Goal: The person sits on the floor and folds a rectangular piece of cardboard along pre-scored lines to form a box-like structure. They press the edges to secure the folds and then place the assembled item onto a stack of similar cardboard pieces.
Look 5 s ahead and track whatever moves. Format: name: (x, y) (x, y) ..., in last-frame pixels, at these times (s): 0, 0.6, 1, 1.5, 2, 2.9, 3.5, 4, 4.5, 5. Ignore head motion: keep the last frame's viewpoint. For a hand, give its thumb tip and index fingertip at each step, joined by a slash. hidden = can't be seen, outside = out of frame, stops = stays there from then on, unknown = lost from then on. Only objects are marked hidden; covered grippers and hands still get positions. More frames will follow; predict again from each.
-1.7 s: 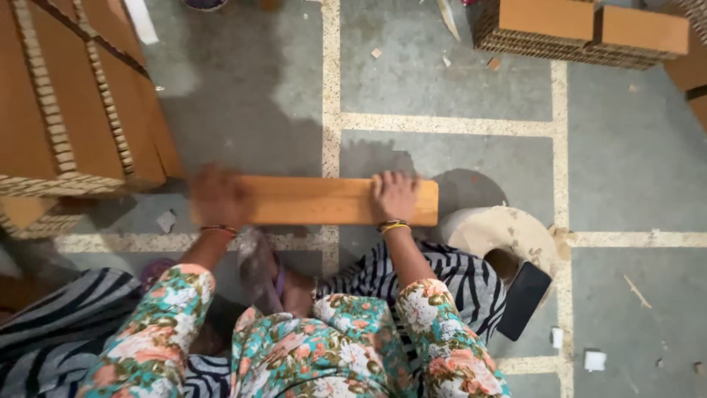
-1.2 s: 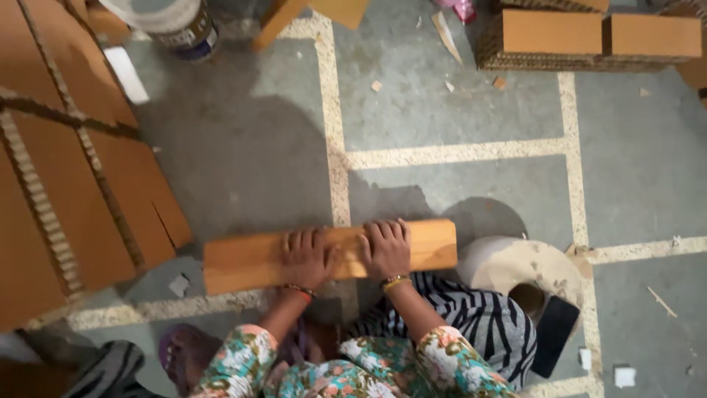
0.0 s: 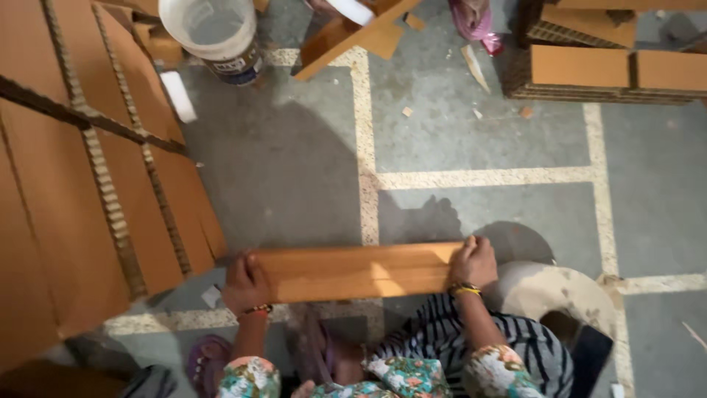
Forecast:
left hand: (251, 259)/(249, 254) (259, 262)/(257, 258) (363, 260)/(356, 252) (380, 257)/(376, 248) (317, 251)/(309, 246) (236, 258)/(229, 254) (234, 239)/(237, 250) (249, 253)/(234, 258) (299, 258)/(289, 248) (368, 247)/(362, 247)
right hand: (470, 238)/(473, 240) (468, 240)/(470, 241) (388, 254)/(395, 249) (386, 250)/(387, 246) (430, 240)/(439, 237) (503, 238)/(502, 240) (476, 240)/(483, 245) (473, 242)/(478, 241) (416, 250)/(422, 243) (372, 248)/(375, 247)

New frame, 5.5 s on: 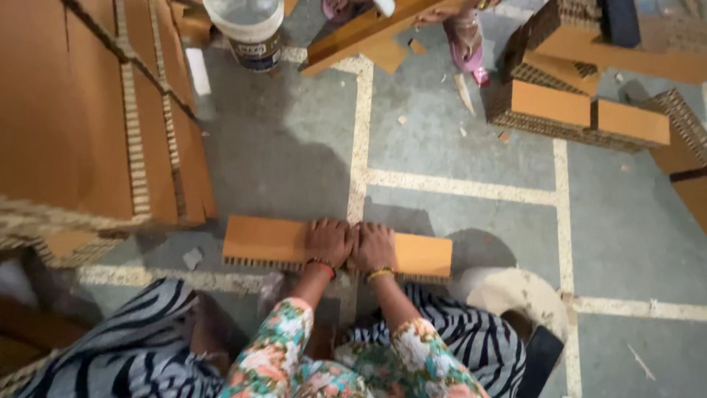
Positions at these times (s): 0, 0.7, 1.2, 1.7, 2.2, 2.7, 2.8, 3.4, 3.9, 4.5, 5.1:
left hand: (354, 228)/(345, 229) (275, 220)/(262, 218) (275, 218)/(266, 213) (350, 228)/(345, 228) (350, 229)/(346, 228) (274, 211)/(277, 205) (251, 211)/(257, 202) (254, 215)/(257, 211) (334, 219)/(318, 189) (347, 226)/(340, 226) (259, 206)/(253, 224)
right hand: (355, 229)/(357, 230) (424, 234)/(426, 235) (422, 237)/(426, 239) (355, 231)/(358, 228) (354, 230)/(359, 227) (414, 236)/(418, 232) (437, 235)/(442, 233) (439, 235)/(437, 235) (352, 235)/(363, 225) (347, 227)/(350, 221) (421, 237)/(425, 233)

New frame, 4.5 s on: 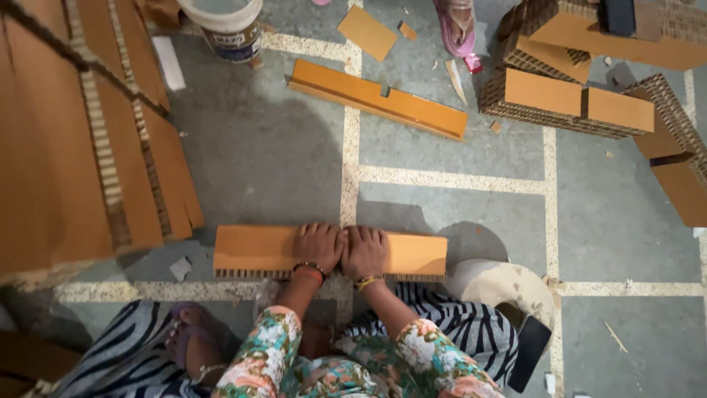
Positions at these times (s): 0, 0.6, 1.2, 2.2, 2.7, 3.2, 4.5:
left hand: (344, 231)/(337, 231) (250, 216)/(245, 234) (249, 216)/(241, 227) (334, 229)/(327, 225) (310, 229)/(303, 224) (254, 220)/(244, 227) (345, 239)/(340, 234)
right hand: (345, 235)/(348, 228) (419, 238)/(422, 234) (422, 239)/(425, 236) (337, 237)/(342, 234) (359, 239)/(363, 231) (403, 241)/(407, 238) (348, 238)/(349, 232)

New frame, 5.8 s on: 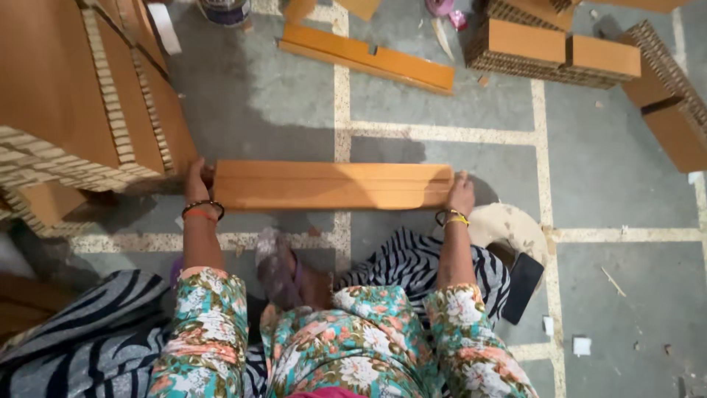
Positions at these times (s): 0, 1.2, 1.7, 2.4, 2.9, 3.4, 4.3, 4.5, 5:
long notched honeycomb cardboard block with orange cover: (334, 186) (341, 207) (339, 198) stops
left hand: (202, 160)/(211, 173) (231, 174)/(222, 188) (237, 157)/(225, 170) (241, 159)/(233, 166) (339, 177)/(333, 176) (340, 175)/(334, 173) (261, 157)/(254, 163) (260, 156)/(254, 160) (354, 184)/(346, 180)
right hand: (463, 172)/(457, 182) (443, 192)/(449, 202) (437, 180)/(447, 182) (433, 174)/(441, 181) (341, 173)/(344, 174) (343, 170)/(348, 162) (417, 172)/(419, 180) (418, 171)/(420, 176) (350, 183)/(351, 174)

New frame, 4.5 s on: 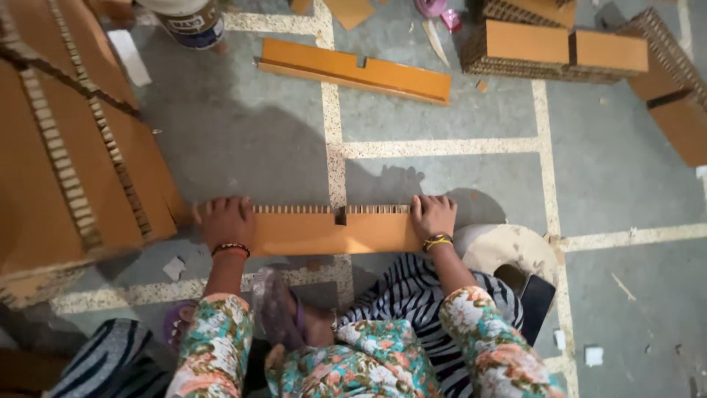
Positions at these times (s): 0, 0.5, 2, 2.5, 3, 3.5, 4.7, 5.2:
left hand: (244, 199)/(238, 202) (348, 218)/(339, 213) (228, 207)/(223, 205) (191, 239)/(197, 246) (218, 226)/(196, 230) (283, 261)/(288, 218) (286, 222)/(269, 207) (285, 260)/(277, 219)
right hand: (415, 198)/(418, 202) (343, 219)/(344, 208) (423, 200)/(426, 201) (448, 205)/(453, 211) (437, 204)/(448, 211) (433, 204)/(449, 206) (297, 259)/(291, 219) (396, 244)/(394, 205)

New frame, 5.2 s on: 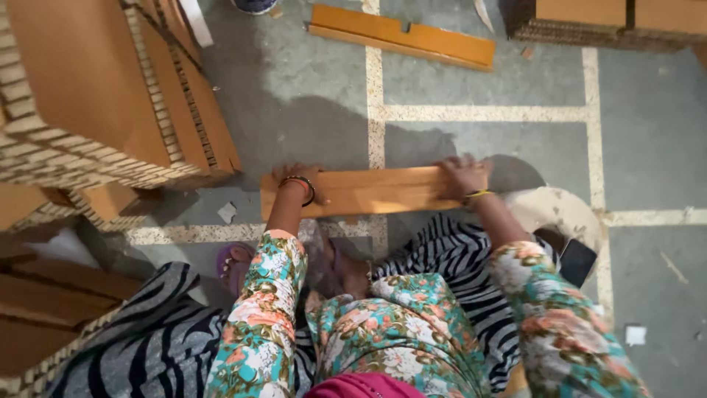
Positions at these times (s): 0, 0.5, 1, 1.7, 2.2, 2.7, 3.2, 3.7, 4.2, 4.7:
left hand: (327, 206)/(320, 171) (323, 209)/(322, 173) (322, 207)/(311, 163) (318, 194)/(298, 158) (317, 163)/(309, 149) (326, 204)/(303, 161) (316, 183)/(301, 158) (359, 217)/(352, 170) (363, 207)/(363, 176) (351, 215)/(345, 174)
right hand: (432, 201)/(432, 164) (456, 183)/(459, 164) (457, 168)/(461, 161) (457, 170)/(458, 156) (454, 171)/(452, 158) (452, 173)/(452, 161) (452, 173)/(452, 161) (374, 217)/(380, 165) (371, 212)/(367, 166) (387, 215)/(387, 167)

